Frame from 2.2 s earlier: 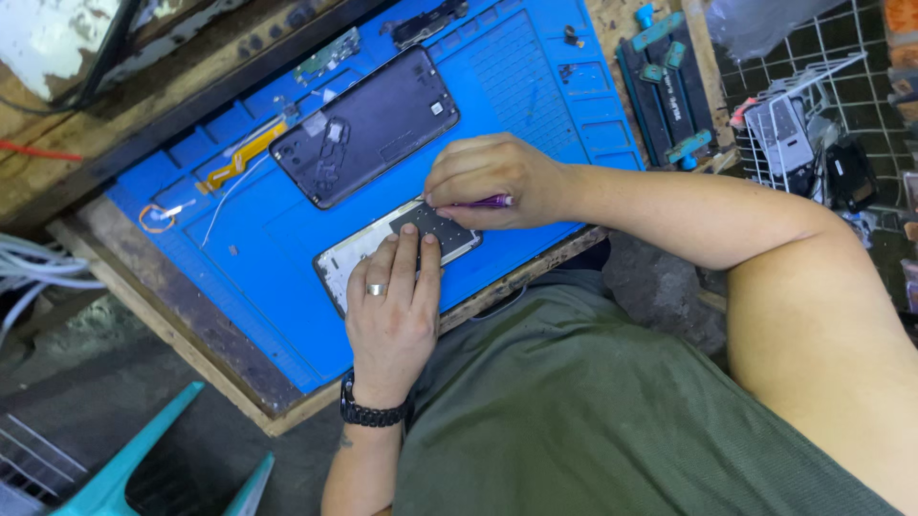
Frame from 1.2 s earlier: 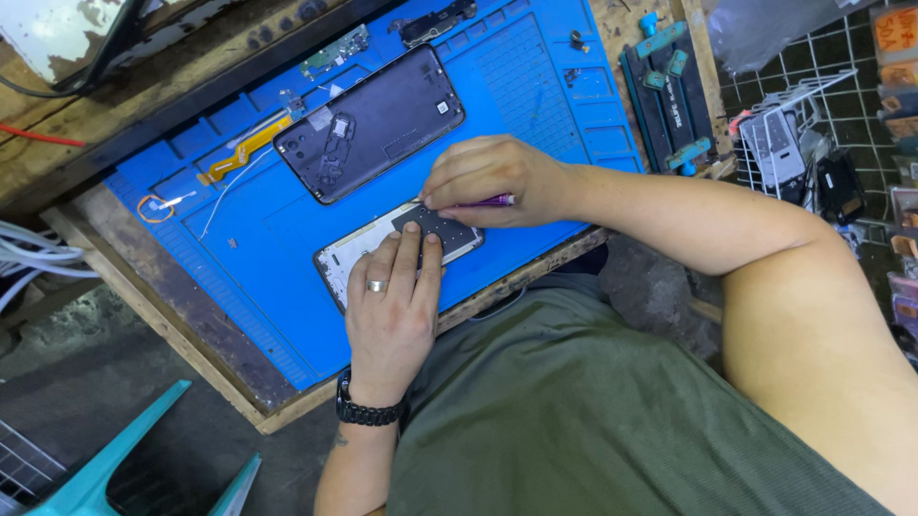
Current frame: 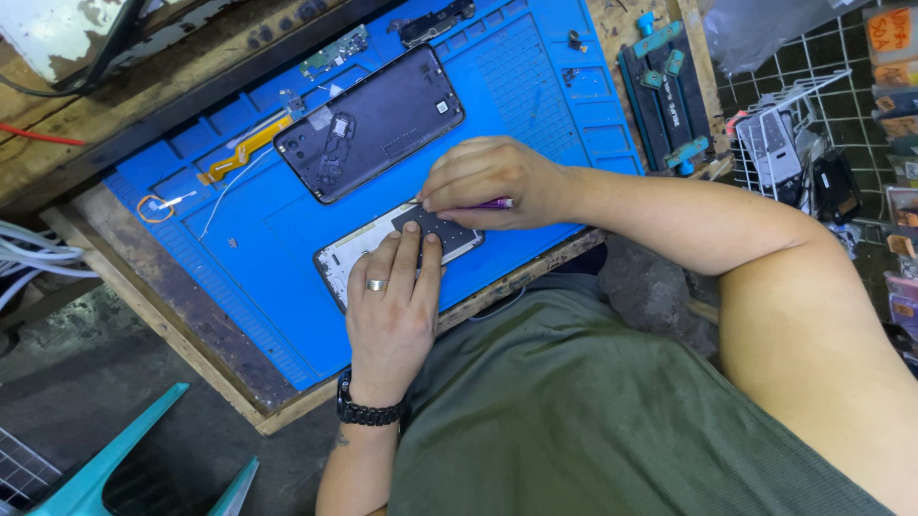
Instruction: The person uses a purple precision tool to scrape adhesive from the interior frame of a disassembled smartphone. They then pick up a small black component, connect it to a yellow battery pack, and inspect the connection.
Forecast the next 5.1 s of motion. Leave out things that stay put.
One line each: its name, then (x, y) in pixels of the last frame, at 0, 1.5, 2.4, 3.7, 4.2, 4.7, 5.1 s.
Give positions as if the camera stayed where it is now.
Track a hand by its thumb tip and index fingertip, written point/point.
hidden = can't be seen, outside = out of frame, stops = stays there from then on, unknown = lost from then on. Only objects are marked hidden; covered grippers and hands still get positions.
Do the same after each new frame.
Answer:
purple precision tool: (475, 205) (469, 205) (464, 207) (448, 209) (438, 206) (423, 216) (416, 219)
right hand: (447, 222)/(431, 210) (441, 225)/(427, 214) (434, 225)/(421, 214) (417, 230)/(403, 215) (411, 229)/(398, 215) (397, 240)/(388, 227) (393, 243)/(382, 228)

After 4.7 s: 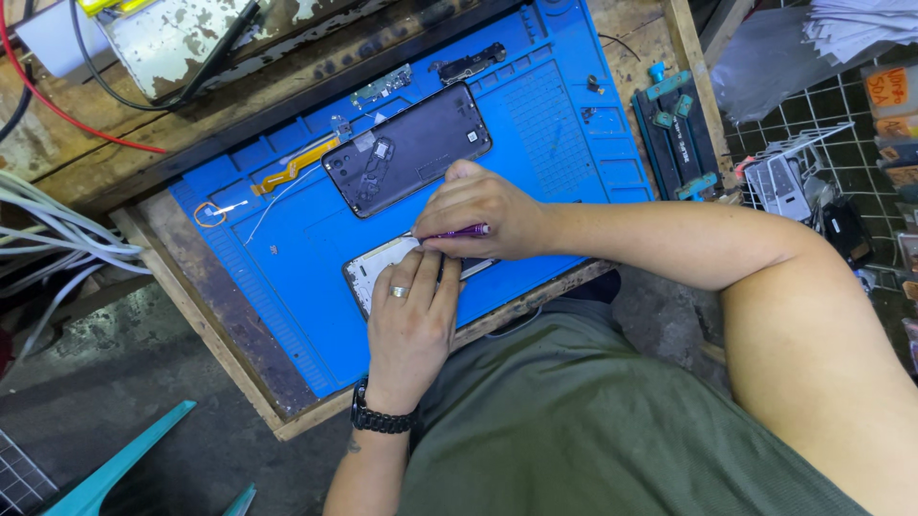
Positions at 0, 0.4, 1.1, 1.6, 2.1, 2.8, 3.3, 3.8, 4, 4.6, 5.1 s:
purple precision tool: (453, 234) (447, 236) (468, 230) (471, 224) (478, 243) (462, 231) (463, 238) (466, 237) (454, 242) (452, 242) (443, 245)
left hand: (459, 287)/(451, 252) (456, 284)/(451, 251) (455, 288)/(449, 250) (455, 292)/(449, 255) (431, 282)/(423, 270) (318, 279)/(291, 259) (412, 311)/(395, 274) stops
right hand: (429, 254)/(422, 241) (425, 257)/(417, 242) (441, 246)/(432, 232) (444, 240)/(432, 228) (459, 271)/(444, 261) (443, 246)/(428, 233) (441, 252)/(427, 241) (440, 250)/(428, 239) (427, 255)/(416, 245) (427, 255)/(414, 245) (416, 261)/(405, 252)

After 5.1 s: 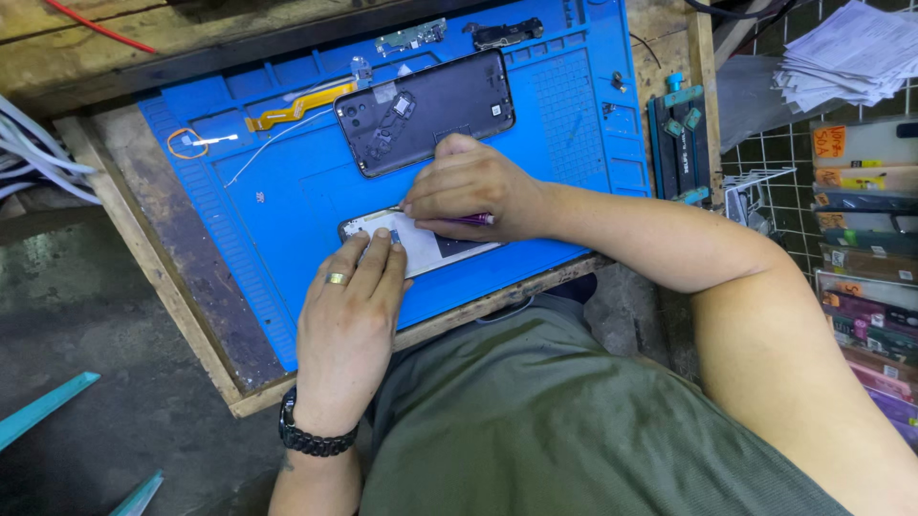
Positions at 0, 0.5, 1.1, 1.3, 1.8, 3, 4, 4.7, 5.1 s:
purple precision tool: (453, 218) (446, 219) (435, 217) (432, 225) (451, 221) (439, 223) (447, 225) (433, 229) (419, 229)
right hand: (420, 231)/(412, 219) (417, 235)/(407, 220) (407, 235)/(398, 220) (401, 239)/(391, 225) (427, 235)/(411, 220) (415, 239)/(397, 224) (430, 242)/(407, 225) (420, 243)/(394, 228) (394, 245)/(380, 230)

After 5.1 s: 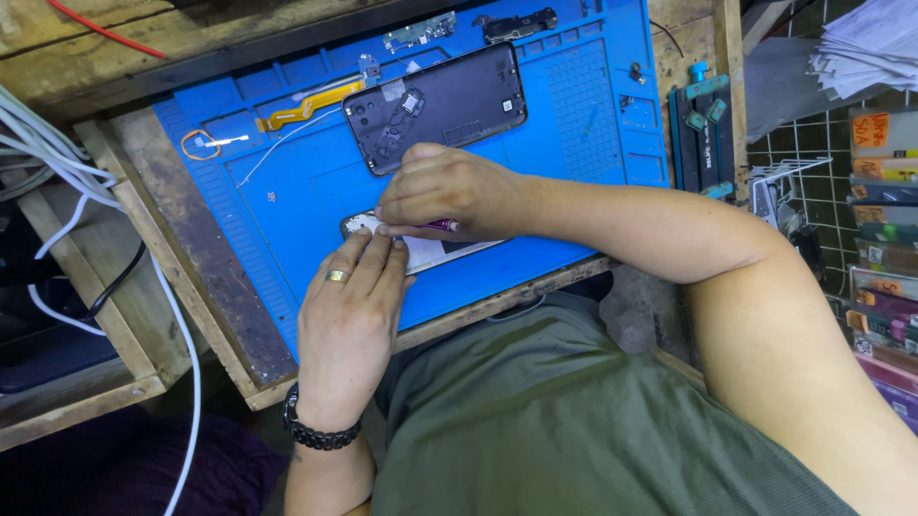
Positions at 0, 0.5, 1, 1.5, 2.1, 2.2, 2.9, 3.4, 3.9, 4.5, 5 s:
purple precision tool: (422, 224) (441, 212) (442, 215) (440, 218) (429, 221) (425, 221) (430, 219) (387, 215) (373, 210) (496, 171) (421, 204)
right hand: (397, 240)/(383, 225) (415, 230)/(404, 219) (417, 235)/(400, 219) (417, 236)/(396, 221) (407, 239)/(385, 223) (405, 238)/(384, 224) (408, 238)/(389, 223) (399, 234)/(356, 226) (377, 223)/(353, 221) (482, 187)/(463, 172) (429, 216)/(388, 211)

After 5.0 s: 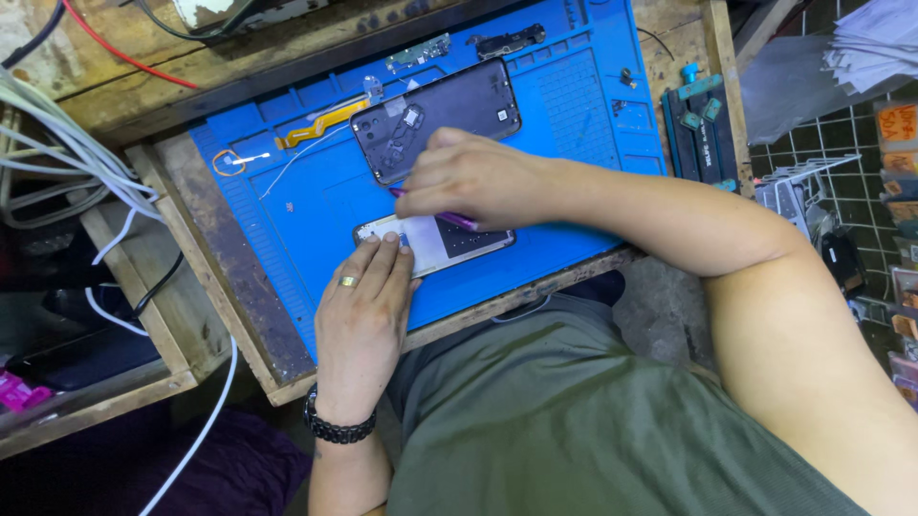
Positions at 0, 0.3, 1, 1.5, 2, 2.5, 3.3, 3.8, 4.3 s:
purple precision tool: (432, 209) (428, 214) (443, 226) (485, 192) (478, 204) (492, 200) (475, 208) (481, 206) (445, 219)
smartphone interior frame: (435, 239) (430, 242) (442, 236) (448, 224) (451, 221) (453, 217) (446, 222) (434, 221) (414, 228)
right hand: (441, 220)/(401, 216) (435, 220)/(406, 214) (444, 229)/(416, 222) (461, 211)/(433, 187) (460, 220)/(449, 208) (471, 216)/(458, 201) (454, 225)/(444, 210) (458, 222)/(444, 210) (426, 237)/(410, 224)

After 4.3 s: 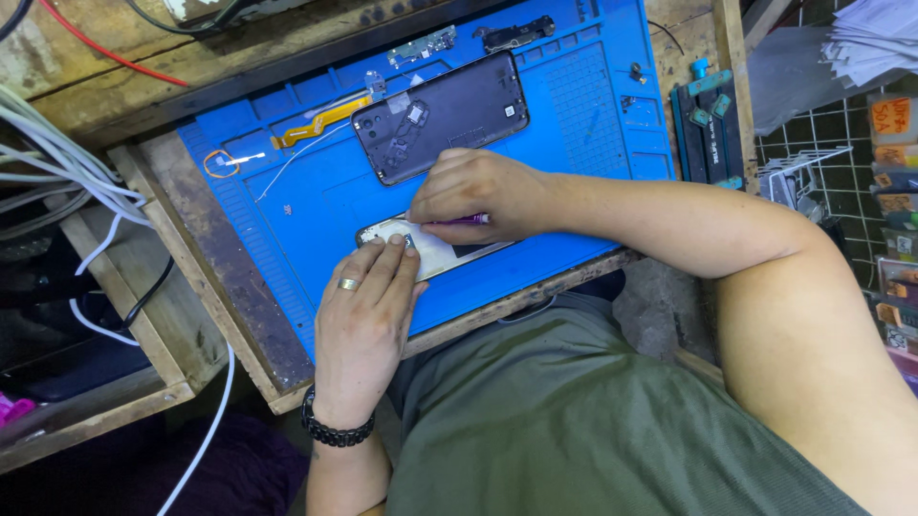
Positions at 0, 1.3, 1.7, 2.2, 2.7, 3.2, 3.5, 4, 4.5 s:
purple precision tool: (452, 219) (428, 224) (419, 221) (424, 215) (517, 169) (526, 169) (542, 159) (561, 175) (617, 183)
smartphone interior frame: (436, 242) (417, 271) (399, 328) (427, 314) (440, 299) (440, 351) (440, 351) (440, 351) (644, 220)
left hand: (424, 285)/(408, 249) (417, 290)/(406, 252) (418, 283)/(405, 254) (414, 279)/(400, 247) (423, 277)/(401, 244) (512, 245)/(504, 225) (504, 232)/(480, 229) (483, 241)/(461, 237) (524, 283)/(517, 195)
right hand: (432, 239)/(416, 225) (413, 240)/(395, 228) (402, 239)/(387, 224) (411, 233)/(397, 218) (482, 175)/(469, 158) (493, 171)/(480, 152) (508, 155)/(495, 138) (523, 166)/(510, 150) (585, 188)/(577, 169)

